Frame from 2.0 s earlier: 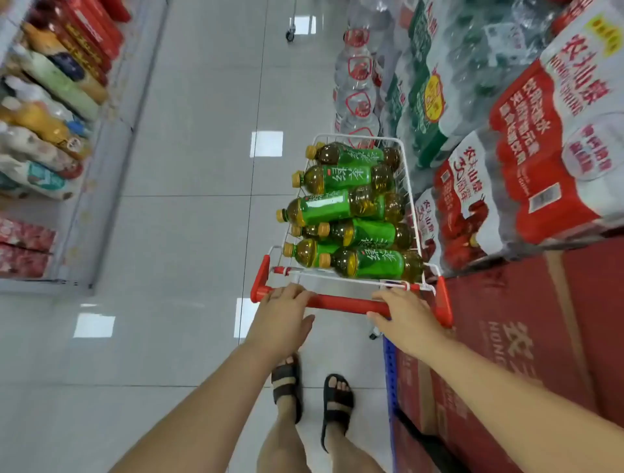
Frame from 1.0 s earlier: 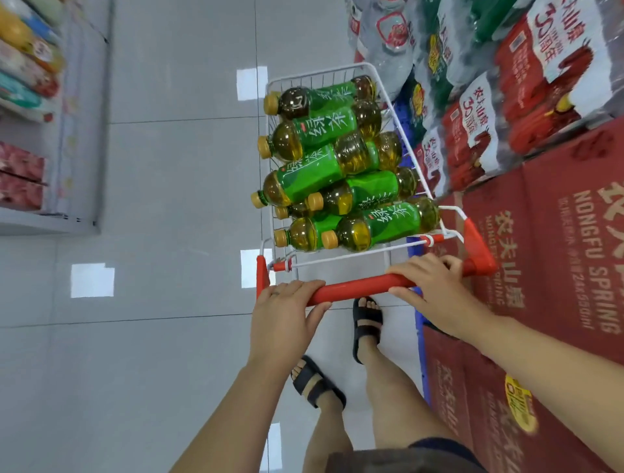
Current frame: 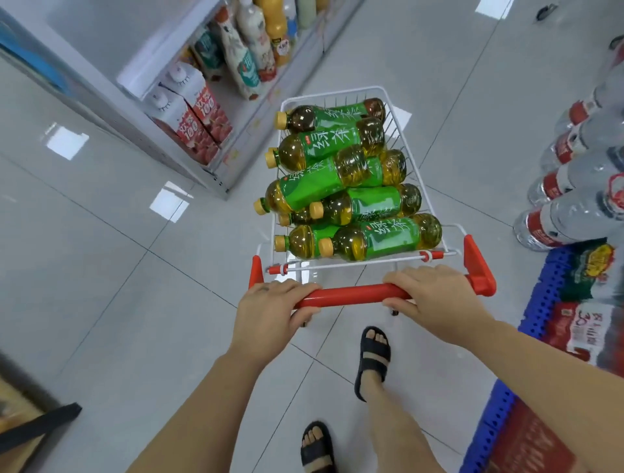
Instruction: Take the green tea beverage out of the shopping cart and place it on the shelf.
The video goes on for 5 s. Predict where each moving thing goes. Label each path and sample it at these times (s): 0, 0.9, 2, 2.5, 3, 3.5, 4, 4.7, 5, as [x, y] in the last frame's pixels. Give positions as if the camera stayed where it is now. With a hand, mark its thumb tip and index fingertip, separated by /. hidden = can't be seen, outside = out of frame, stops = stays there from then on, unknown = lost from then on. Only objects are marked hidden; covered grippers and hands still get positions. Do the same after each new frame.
white shopping cart with red handle: [353, 200] [333, 54] [345, 1] [349, 3] outside stops
green tea bottle with yellow cap: [385, 238] [385, 238] outside outside outside outside outside outside outside
green tea bottle with yellow cap: [314, 182] [314, 182] [314, 182] [314, 182] [314, 182] outside outside outside outside
left hand: [323, 304]/[316, 286] [278, 55]/[279, 42] outside outside outside outside outside outside outside
right hand: [384, 294]/[389, 284] [324, 51]/[330, 51] outside outside outside outside outside outside outside

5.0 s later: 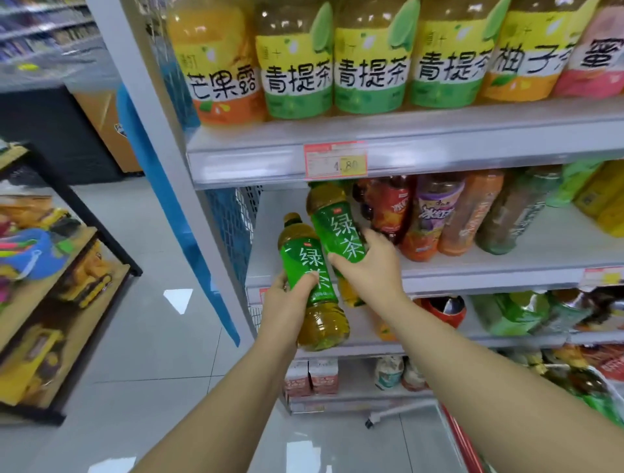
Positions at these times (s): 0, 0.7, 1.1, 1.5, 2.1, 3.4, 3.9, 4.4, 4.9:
green tea bottle with yellow cap: [311, 283] [279, 241] [285, 213] [284, 210] [281, 200] [282, 189] stops
green tea bottle with yellow cap: [341, 239] [339, 218] [338, 221] [324, 210] [314, 196] [315, 182] stops
green tea bottle with yellow cap: [576, 400] [576, 400] [576, 400] [576, 400] [576, 400] [576, 400] [576, 400] [593, 413] [592, 410]
left hand: [318, 274]/[312, 268] [291, 244]/[265, 220] [294, 215]/[275, 192] [290, 219]/[270, 191] [304, 248]/[295, 216] [404, 302]/[413, 294] [545, 428]/[545, 412] [605, 422]/[572, 415] [615, 422]/[539, 387]
right hand: [327, 254]/[341, 238] [318, 231]/[346, 205] [325, 243]/[341, 214] [314, 234]/[331, 207] [320, 239]/[304, 213] [433, 316]/[419, 312] [620, 455]/[613, 427] [603, 416]/[605, 406] [603, 411]/[602, 404]

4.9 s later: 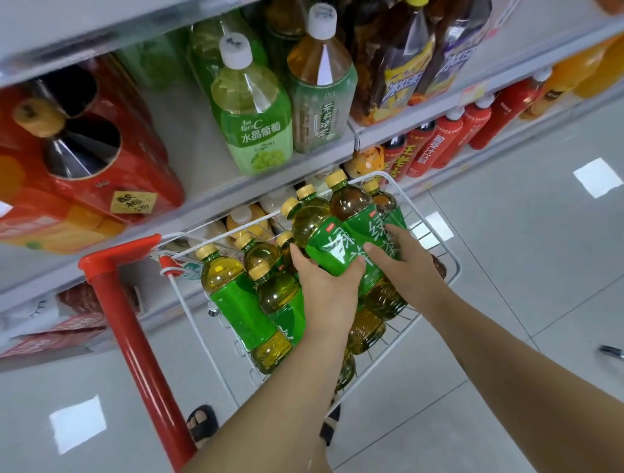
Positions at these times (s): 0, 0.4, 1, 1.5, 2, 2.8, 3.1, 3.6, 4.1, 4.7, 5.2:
green tea bottle with yellow cap: [336, 252] [336, 249] [295, 277] hidden hidden hidden hidden hidden hidden hidden hidden
green tea bottle with yellow cap: [369, 229] [368, 228] [359, 243] hidden hidden hidden hidden hidden hidden hidden hidden
green tea bottle with yellow cap: [341, 302] [341, 302] [341, 302] hidden hidden hidden hidden hidden hidden hidden [323, 290]
left hand: [372, 251]/[297, 234] [362, 245]/[318, 227] [317, 277]/[288, 241] unknown
right hand: [359, 241]/[379, 220] [358, 244]/[379, 222] [351, 264]/[373, 233] unknown

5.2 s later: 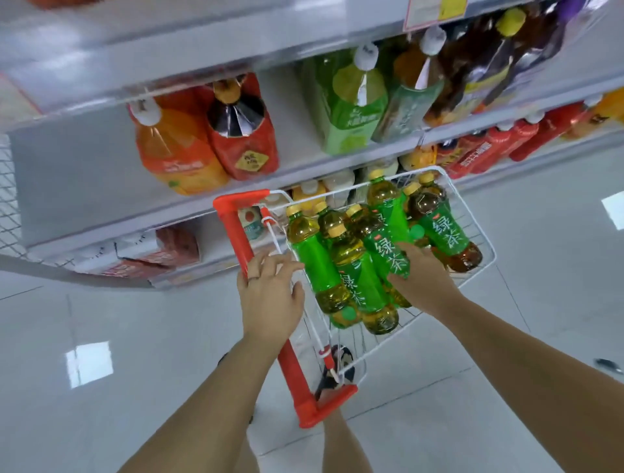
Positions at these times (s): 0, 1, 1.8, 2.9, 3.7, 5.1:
green tea bottle with yellow cap: [363, 281] [360, 274] [379, 270] hidden outside outside
green tea bottle with yellow cap: [385, 254] [388, 261] [415, 251] hidden outside hidden
left hand: [297, 286]/[302, 270] [385, 286]/[349, 281] [399, 278]/[367, 262] unknown
right hand: [387, 273]/[396, 239] [383, 277]/[401, 248] [404, 257]/[424, 241] unknown

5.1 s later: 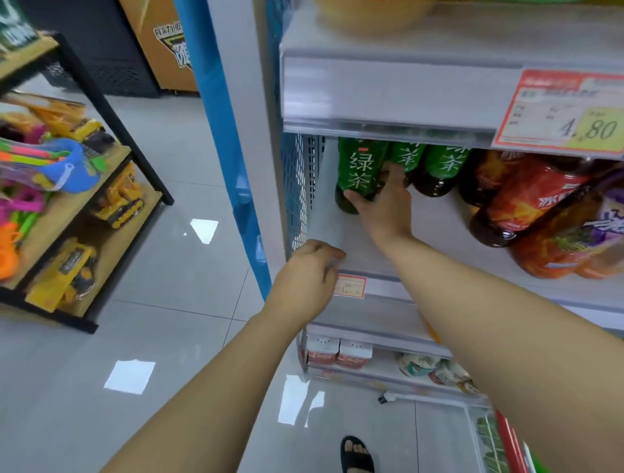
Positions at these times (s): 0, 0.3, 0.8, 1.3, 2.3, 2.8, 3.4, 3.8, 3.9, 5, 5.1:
green tea bottle with yellow cap: outside outside outside outside outside outside [442, 220] [420, 199] [422, 205] [431, 181] [431, 181]
green tea bottle with yellow cap: outside outside outside outside outside outside [497, 225] [463, 208] [461, 211] [459, 188] [459, 188]
left hand: [329, 262]/[342, 248] [334, 292]/[347, 268] [511, 465]/[529, 457] outside outside outside [458, 244]/[422, 194] [433, 215]/[399, 170] [422, 236]/[396, 193] [562, 449]/[569, 430] [555, 468]/[556, 443]
right hand: [346, 190]/[376, 165] [404, 255]/[411, 229] outside outside outside outside [484, 250]/[529, 202] [453, 229]/[485, 195] [465, 246]/[488, 216] outside outside

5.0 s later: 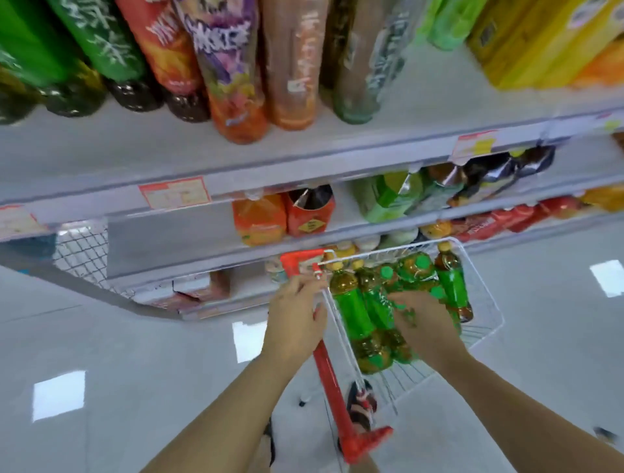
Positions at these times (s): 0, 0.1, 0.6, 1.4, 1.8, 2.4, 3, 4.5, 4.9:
green tea bottle with yellow cap: [354, 314] [354, 314] [354, 314] [363, 309] [383, 305] [230, 233] outside hidden hidden
green tea bottle with yellow cap: [378, 304] [378, 304] [379, 300] [440, 307] [445, 306] [336, 211] outside hidden hidden
left hand: [320, 299]/[329, 281] [332, 315]/[336, 294] [337, 321]/[339, 309] [381, 319]/[357, 286] [397, 309]/[375, 293] [295, 277]/[216, 192] outside [397, 271]/[401, 256] [392, 267]/[390, 239]
right hand: [395, 313]/[386, 296] [413, 323]/[405, 306] [370, 310]/[383, 277] [428, 316]/[440, 293] [431, 315]/[443, 290] [309, 257]/[338, 196] outside [471, 294]/[472, 280] [441, 266]/[443, 242]

